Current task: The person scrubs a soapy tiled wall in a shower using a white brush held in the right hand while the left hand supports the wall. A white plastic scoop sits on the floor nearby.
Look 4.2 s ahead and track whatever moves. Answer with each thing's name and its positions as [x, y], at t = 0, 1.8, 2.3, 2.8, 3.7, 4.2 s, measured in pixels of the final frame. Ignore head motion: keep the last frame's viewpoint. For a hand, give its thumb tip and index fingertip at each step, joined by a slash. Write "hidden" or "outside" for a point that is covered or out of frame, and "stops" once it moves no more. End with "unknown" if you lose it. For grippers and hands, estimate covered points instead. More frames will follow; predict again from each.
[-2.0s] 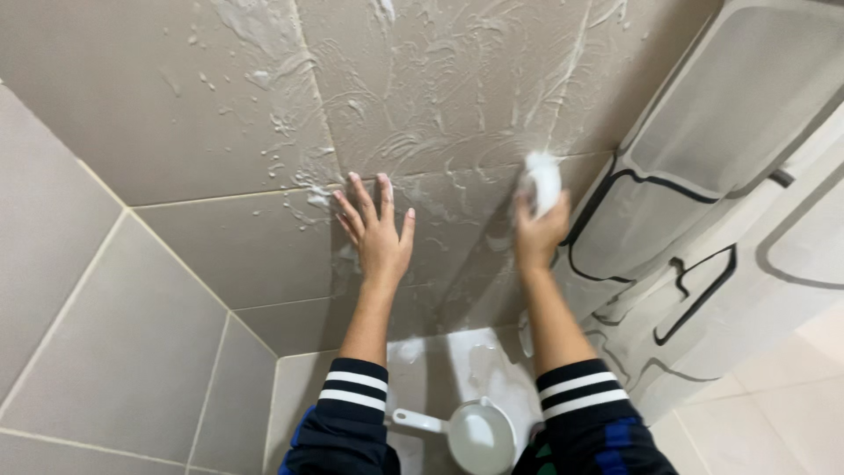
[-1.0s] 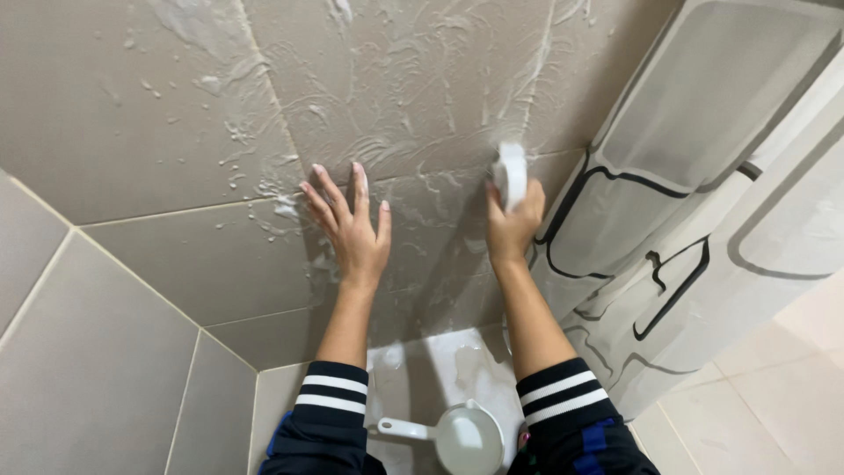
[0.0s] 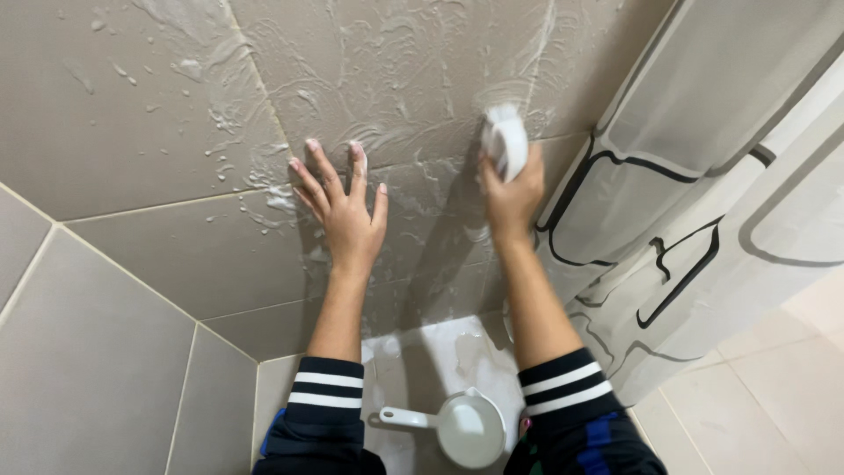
white scrub brush: [505, 141] [537, 148] [538, 147] [537, 147] [545, 141] [531, 158]
left hand: [384, 195]/[362, 153] outside/[616, 402] unknown
right hand: [479, 163]/[519, 149] [522, 154]/[553, 163] [521, 154]/[552, 164] [519, 149]/[554, 157] [513, 142]/[570, 137] [499, 163]/[544, 157]

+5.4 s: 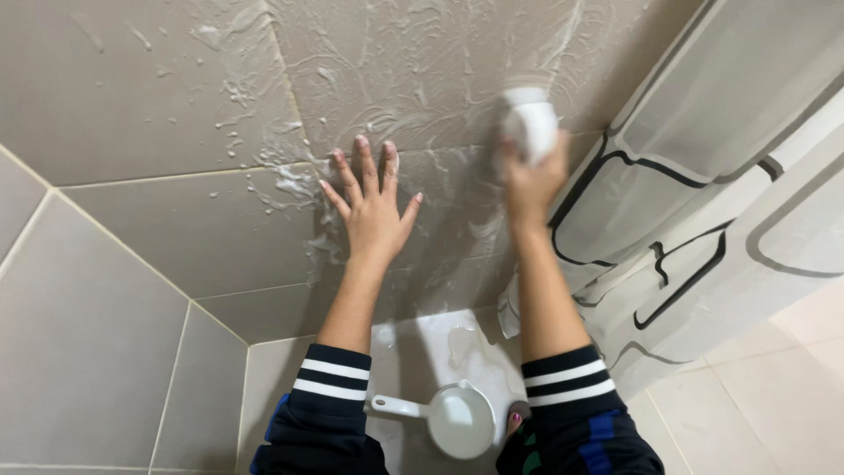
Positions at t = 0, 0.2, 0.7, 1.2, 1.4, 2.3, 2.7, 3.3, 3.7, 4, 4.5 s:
white scrub brush: [529, 125] [535, 156] [482, 160] [430, 157] [492, 144] [441, 138] [395, 145] [414, 145] [354, 171] [351, 167] [412, 141]
left hand: [421, 206]/[393, 153] [418, 208]/[394, 155] [414, 212]/[397, 157] [394, 222]/[365, 166] [387, 225]/[360, 168] [374, 233]/[328, 175] [365, 241]/[321, 179] [355, 245]/[322, 182] [425, 309]/[358, 258] [555, 421]/[553, 356] [441, 265]/[427, 197]
right hand: [505, 145]/[542, 137] [509, 161]/[548, 158] [471, 171]/[500, 165] [429, 173]/[453, 163] [469, 162]/[499, 153] [412, 160]/[442, 153] [380, 173]/[407, 159] [390, 173]/[418, 167] [352, 179]/[378, 175] [345, 193]/[371, 188] [367, 183]/[378, 182]

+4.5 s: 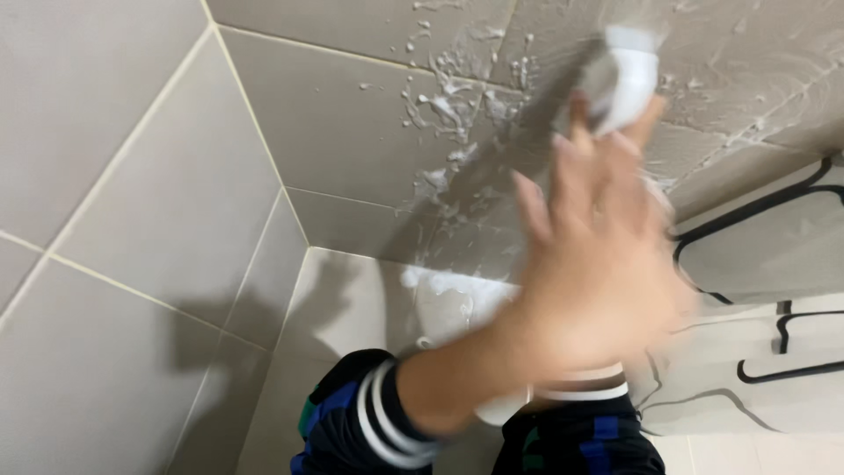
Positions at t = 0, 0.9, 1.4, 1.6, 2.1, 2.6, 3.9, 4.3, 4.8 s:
white scrub brush: [625, 79] outside outside outside outside outside hidden hidden hidden
left hand: [653, 236]/[658, 152] [489, 151]/[447, 67] [508, 154]/[489, 70] [511, 158]/[499, 71] [542, 136]/[529, 34] stops
right hand: [543, 113]/[556, 116] outside outside outside outside outside unknown

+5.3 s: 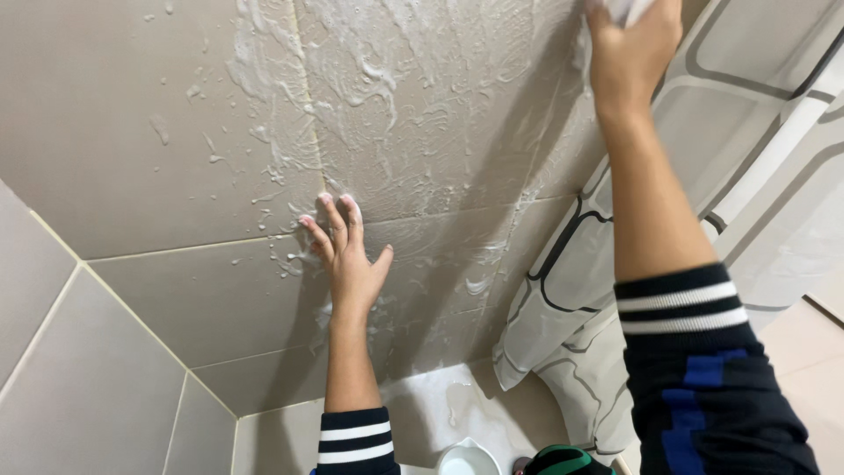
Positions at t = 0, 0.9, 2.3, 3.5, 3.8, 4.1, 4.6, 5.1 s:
white scrub brush: [612, 16] [625, 31] [523, 182] [529, 220] [552, 208] [492, 210] [476, 208] [469, 203]
left hand: [392, 255]/[349, 203] [394, 256]/[349, 203] [404, 266]/[368, 210] [397, 288]/[371, 229] [392, 292]/[367, 236] [394, 297]/[367, 241] [391, 301]/[368, 245] [384, 300]/[359, 245]
right hand: [589, 10]/outside [577, 38]/outside [502, 192]/[535, 186] [512, 224]/[538, 225] [526, 215]/[557, 215] [483, 223]/[509, 218] [462, 224]/[488, 218] [451, 223]/[477, 214]

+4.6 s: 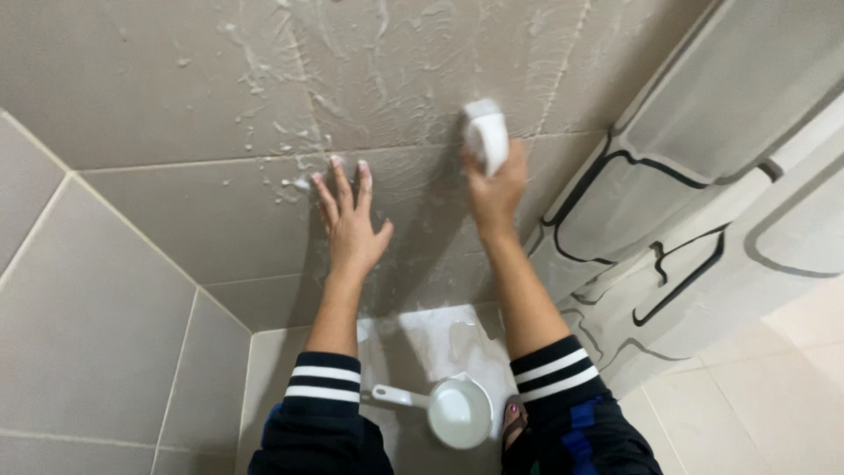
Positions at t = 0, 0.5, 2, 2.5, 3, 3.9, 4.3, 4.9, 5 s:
white scrub brush: [485, 136] [477, 130] [396, 135] [380, 118] [397, 118] [432, 138] [489, 137] [464, 151] [483, 130]
left hand: [389, 233]/[366, 172] [382, 231]/[356, 171] [354, 239]/[317, 177] [345, 245]/[311, 181] [356, 241]/[327, 178] [384, 238]/[364, 175] [411, 240]/[400, 178] [423, 241]/[415, 180] [424, 241]/[415, 179]
right hand: [468, 154]/[498, 148] [456, 152]/[485, 143] [383, 161]/[403, 156] [367, 147]/[387, 141] [384, 149]/[407, 137] [422, 162]/[441, 154] [468, 153]/[494, 145] [459, 162]/[481, 154] [471, 152]/[499, 143]

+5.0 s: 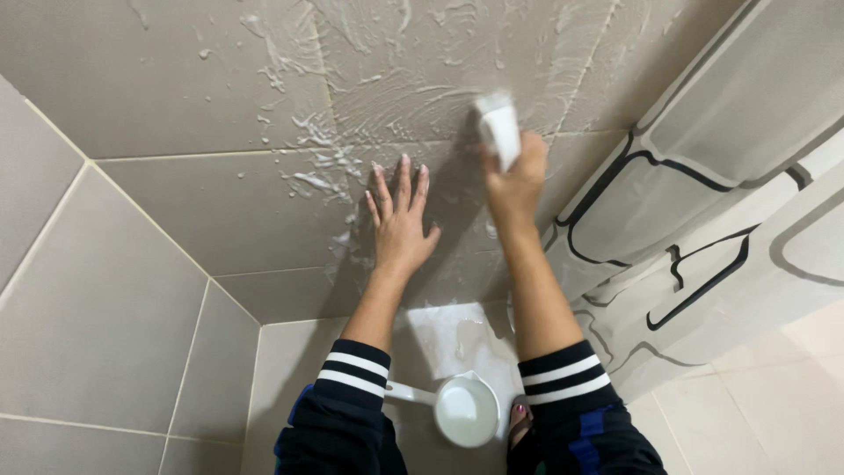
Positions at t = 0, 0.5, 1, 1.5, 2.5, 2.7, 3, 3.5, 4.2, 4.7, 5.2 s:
white scrub brush: [498, 129] [557, 134] [578, 140] [574, 151] [540, 145] [595, 135] [541, 130] [576, 123] [513, 162] [459, 151] [431, 146]
left hand: [434, 239]/[427, 177] [432, 238]/[427, 176] [431, 236]/[425, 177] [428, 238]/[425, 177] [427, 236]/[426, 178] [429, 233]/[425, 176] [435, 225]/[428, 167] [410, 223]/[393, 166] [405, 225]/[388, 166] [403, 229]/[388, 169] [394, 233]/[375, 173]
right hand: [485, 151]/[514, 143] [525, 145]/[560, 144] [547, 151]/[580, 153] [543, 157]/[576, 162] [529, 153]/[559, 150] [561, 140]/[599, 140] [523, 144]/[557, 143] [543, 134]/[581, 134] [500, 170]/[526, 170] [455, 167]/[478, 160] [428, 165]/[452, 156]

